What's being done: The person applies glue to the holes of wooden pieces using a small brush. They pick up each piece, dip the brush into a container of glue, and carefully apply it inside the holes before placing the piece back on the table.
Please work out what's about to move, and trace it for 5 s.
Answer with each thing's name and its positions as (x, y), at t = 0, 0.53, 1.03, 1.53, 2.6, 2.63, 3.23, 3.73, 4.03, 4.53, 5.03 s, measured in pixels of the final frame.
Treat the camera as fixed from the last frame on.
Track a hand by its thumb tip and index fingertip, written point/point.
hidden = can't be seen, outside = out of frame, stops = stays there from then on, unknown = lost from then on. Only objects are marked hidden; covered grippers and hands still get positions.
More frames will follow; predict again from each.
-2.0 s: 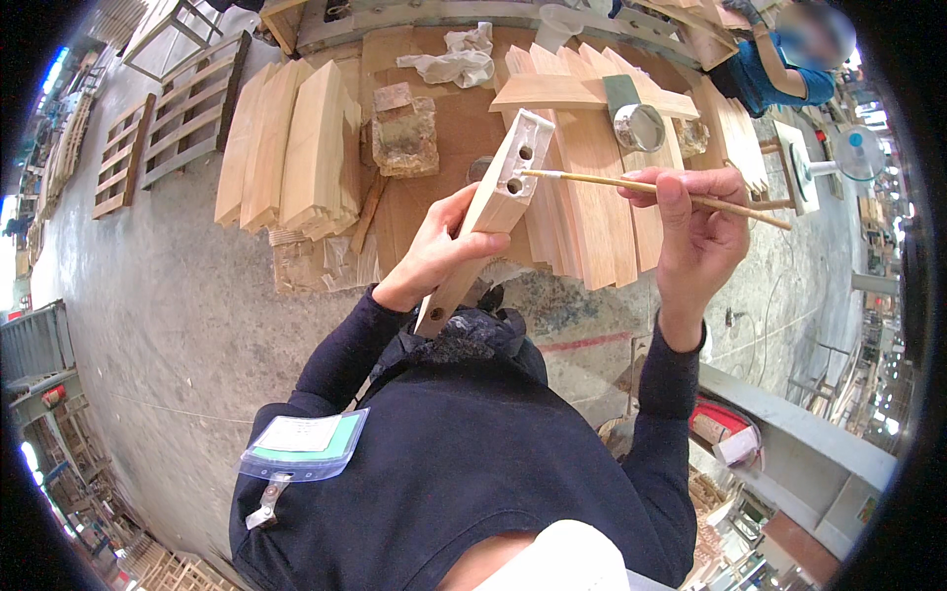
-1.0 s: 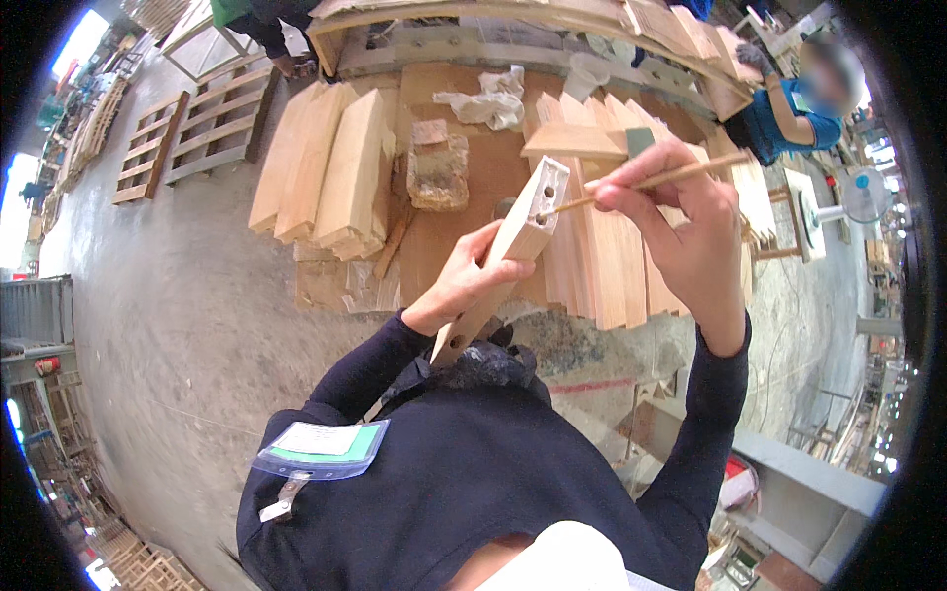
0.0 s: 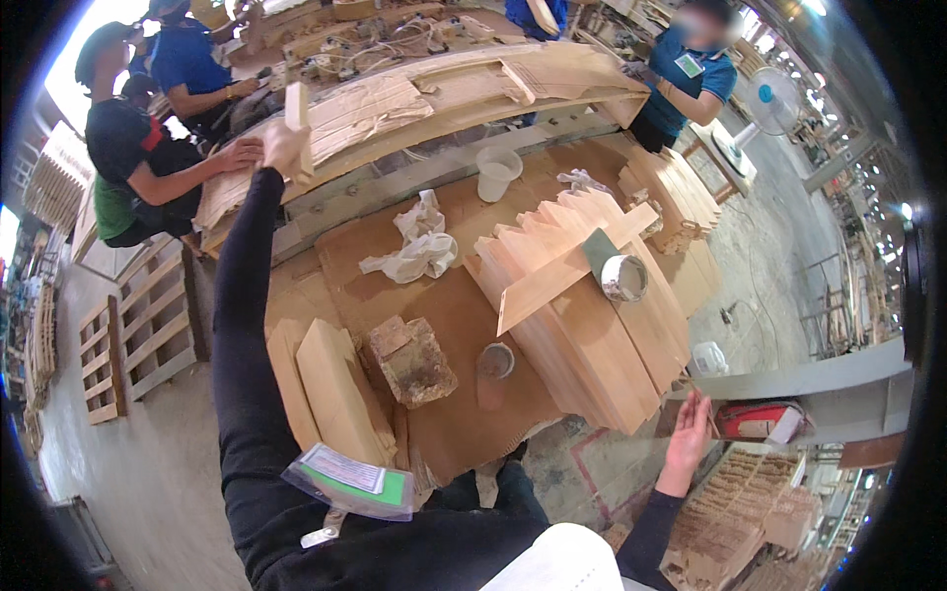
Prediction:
thin wooden glue brush: (701, 405) (713, 390) (712, 352) (680, 322) (662, 282) (667, 283) (710, 326) (696, 348) (723, 403) (659, 410) (669, 375)
mitered wooden piece with holes: (653, 278) (653, 278) (653, 278) (653, 278) (653, 278) (653, 278) (653, 278) (709, 307) (757, 344) (624, 368) (377, 403)
left hand: (295, 131)/(282, 136) (302, 127)/(283, 110) (321, 208)/(312, 167) (528, 388)/(506, 369) (531, 397)/(523, 390) (530, 398)/(524, 391) (540, 399)/(532, 393) (531, 405)/(524, 397) (525, 398)/(525, 392) (615, 330)/(565, 306) (389, 418)/(390, 381)
right hand: (705, 396)/(700, 388) (724, 404)/(718, 393) (721, 351)/(713, 340) (670, 319)/(662, 304) (648, 292)/(648, 281) (649, 292)/(650, 280) (692, 335)/(692, 317) (675, 351)/(690, 333) (700, 400)/(716, 388) (616, 425)/(644, 388) (648, 381)/(646, 352)

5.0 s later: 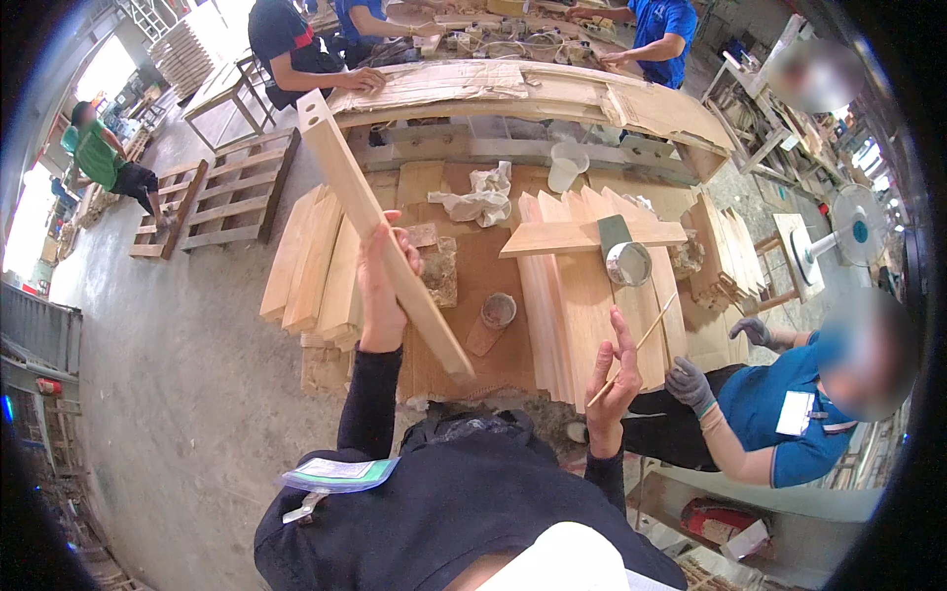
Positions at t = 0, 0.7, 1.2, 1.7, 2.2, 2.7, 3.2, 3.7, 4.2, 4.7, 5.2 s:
thin wooden glue brush: (633, 349) (613, 345) (618, 352) (616, 358) (613, 361) (602, 365) (648, 350) (657, 329) (654, 331) (672, 296) (662, 289)
mitered wooden piece with holes: (379, 236) (441, 273) (453, 276) (421, 283) (415, 286) (406, 283) (427, 304) (455, 304) (456, 300) (486, 336) (472, 342)
left hand: (379, 228)/(396, 217) (442, 326)/(441, 303) (453, 335)/(448, 301) (431, 318)/(404, 288) (427, 321)/(399, 292) (423, 315)/(393, 290) (446, 327)/(421, 298) (468, 339)/(442, 291) (463, 336)/(439, 291) (487, 359)/(480, 344) (454, 332)/(484, 365)
right hand: (610, 343)/(618, 316) (588, 341)/(595, 314) (592, 346)/(600, 320) (588, 353)/(596, 328) (582, 358)/(590, 331) (566, 364)/(580, 333) (662, 341)/(645, 312) (665, 329)/(658, 311) (662, 334)/(658, 316) (670, 286)/(666, 290) (655, 279)/(650, 284)

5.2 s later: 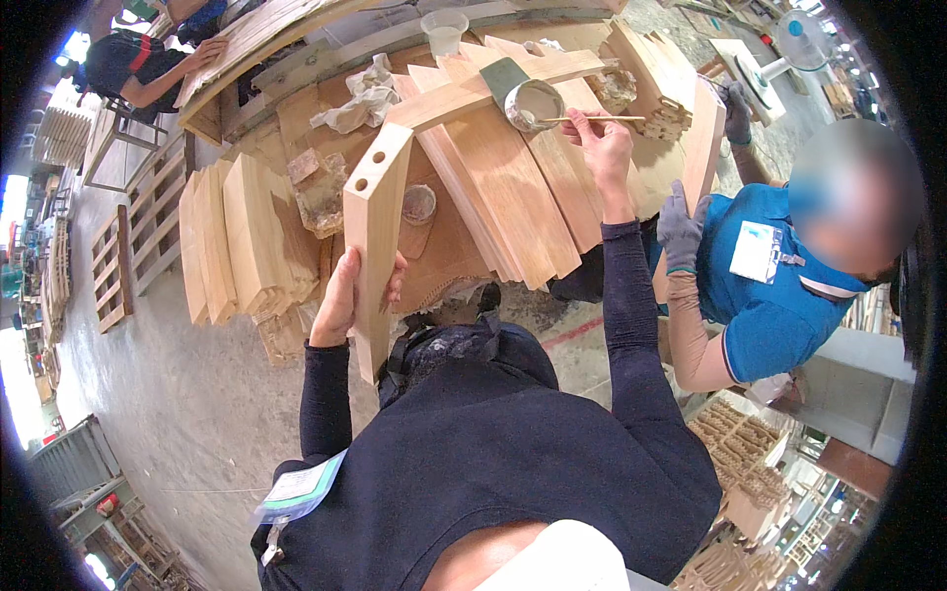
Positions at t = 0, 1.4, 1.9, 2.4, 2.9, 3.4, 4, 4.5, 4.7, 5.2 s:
thin wooden glue brush: (586, 120) (579, 128) (606, 139) (526, 144) (528, 105) (504, 140) (475, 206) (492, 165) (501, 149) (502, 195)
mitered wooden piece with holes: (373, 248) (407, 241) (420, 222) (416, 223) (418, 203) (408, 206) (387, 240) (399, 260) (401, 262) (407, 253)
left hand: (342, 246)/(399, 267) (404, 247)/(420, 258) (412, 241)/(423, 254) (409, 235)/(420, 235) (411, 228)/(421, 222) (401, 229)/(413, 216) (384, 267)/(395, 252) (397, 292)/(401, 275) (399, 295)/(403, 278) (414, 287)/(404, 277)
right hand: (574, 110)/(571, 118) (587, 124)/(584, 126) (606, 127)/(602, 129) (547, 134)/(544, 150) (544, 104)/(546, 105) (519, 138)/(528, 136) (494, 197)/(506, 204) (514, 158)/(520, 173) (529, 145)/(529, 156) (435, 222)/(459, 207)

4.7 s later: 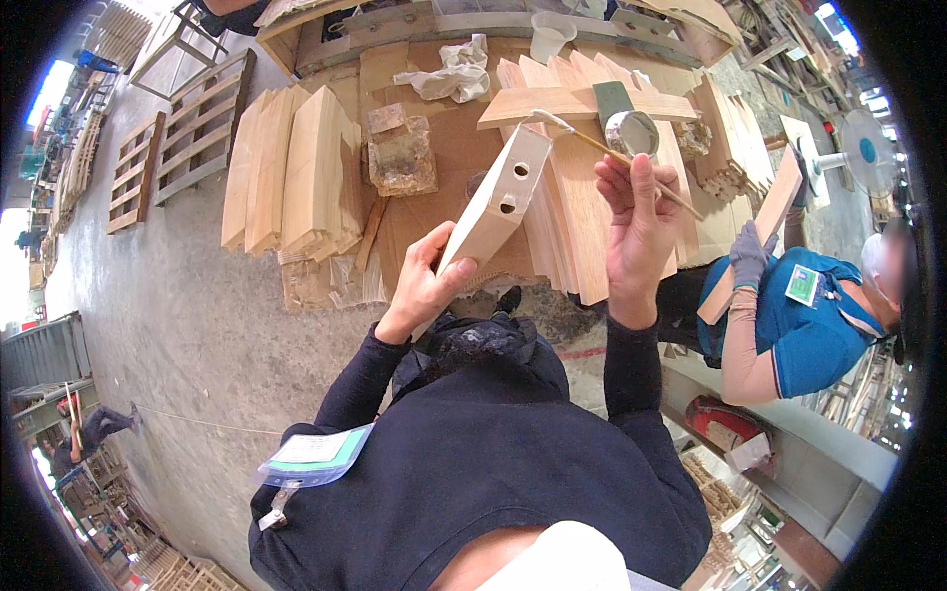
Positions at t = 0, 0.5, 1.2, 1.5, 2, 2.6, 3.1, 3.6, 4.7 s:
thin wooden glue brush: (616, 157) (646, 194) (657, 103) (623, 83) (649, 86) (594, 127) (571, 122) (592, 158) (603, 163)
mitered wooden piece with holes: (479, 230) (489, 225) (475, 203) (482, 200) (470, 196) (463, 206) (420, 186) (349, 54) outside
left hand: (473, 261)/(471, 248) (490, 257)/(475, 247) (477, 230)/(467, 227) (483, 232)/(471, 228) (469, 231)/(463, 228) (444, 243)/(461, 231) (408, 215)/(441, 218) (366, 65)/(376, 59) (285, 165)/(258, 149)
right hand: (642, 161)/(637, 170) (581, 196)/(603, 191) (608, 105)/(618, 103) (568, 96)/(587, 98) (614, 76)/(630, 84) (624, 134)/(620, 136) (592, 139)/(606, 136) (591, 162)/(599, 165) (606, 166)/(612, 169)

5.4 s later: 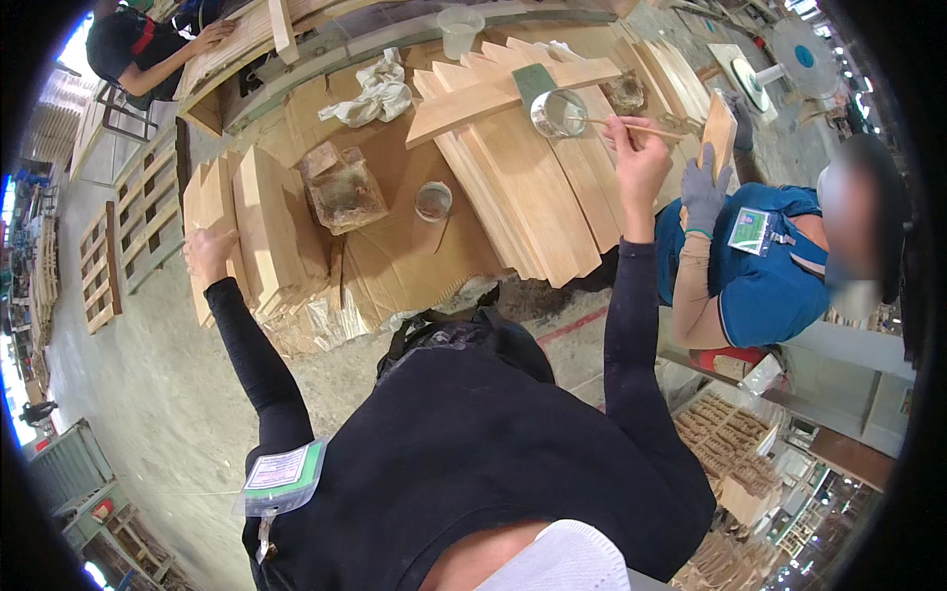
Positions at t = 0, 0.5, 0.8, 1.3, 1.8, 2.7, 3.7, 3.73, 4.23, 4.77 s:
thin wooden glue brush: (621, 127) (607, 136) (594, 138) (599, 126) (528, 162) (516, 223) (512, 148) (514, 146) (547, 166) (512, 133)
mitered wooden piece with holes: (220, 229) (207, 243) (281, 268) (385, 255) (422, 261) (411, 266) (422, 268) (422, 269) (421, 263) (408, 260)
left hand: (232, 235)/(200, 241) (228, 250)/(213, 252) (231, 265)/(265, 229) (374, 241)/(392, 211) (431, 278)/(436, 212) (423, 285)/(420, 211) (439, 297)/(434, 230) (440, 297)/(435, 231) (441, 278)/(434, 225) (434, 270)/(422, 219)
right hand: (615, 119)/(620, 124) (605, 128)/(604, 130) (603, 135)/(600, 135) (617, 130)/(612, 135) (547, 154)/(542, 162) (542, 213)/(548, 215) (539, 135)/(540, 150) (544, 132)/(545, 145) (497, 184)/(509, 167) (464, 165)/(472, 149)

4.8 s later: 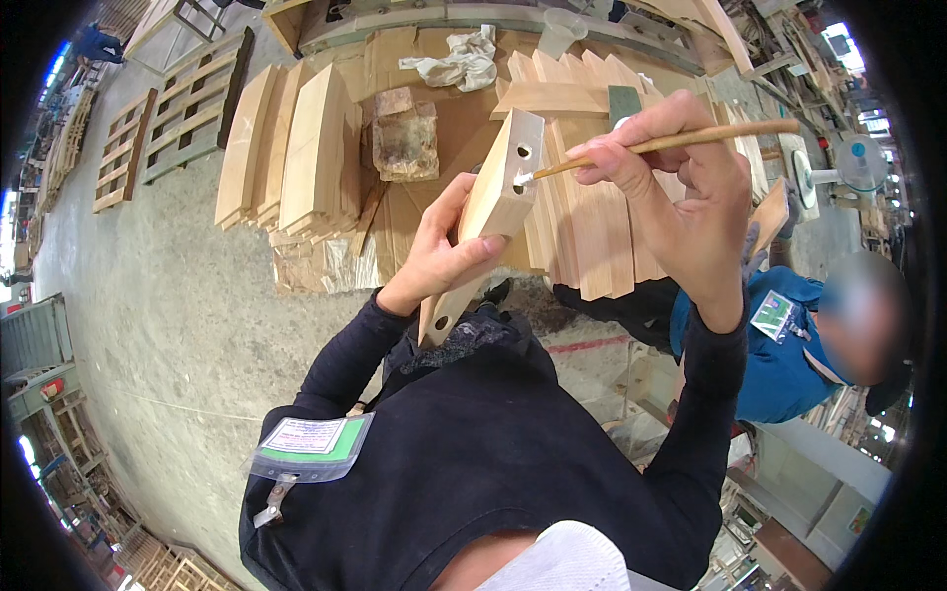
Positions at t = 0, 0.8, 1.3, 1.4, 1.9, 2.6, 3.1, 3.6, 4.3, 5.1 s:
thin wooden glue brush: (657, 143) (677, 99) (630, 133) (619, 135) (613, 139) (619, 169) (616, 180) (623, 155) (612, 155) (634, 145)
mitered wooden piece with holes: (482, 225) (488, 211) (475, 214) (477, 215) (467, 211) (469, 208) (478, 222) (482, 229) (479, 232) (470, 216)
left hand: (501, 244)/(498, 191) (503, 241)/(501, 178) (473, 259)/(492, 175) (471, 263)/(493, 177) (461, 261)/(485, 176) (461, 251)/(489, 173) (475, 263)/(496, 188) (480, 280)/(494, 192) (478, 280)/(492, 197) (471, 240)/(496, 179)
right hand: (600, 152)/(615, 141) (622, 98)/(643, 94) (675, 136)/(666, 140) (663, 142)/(658, 145) (638, 154)/(654, 152) (643, 184)/(659, 184) (649, 179)/(655, 186) (658, 165)/(662, 175) (634, 171)/(658, 171) (658, 150)/(667, 156)

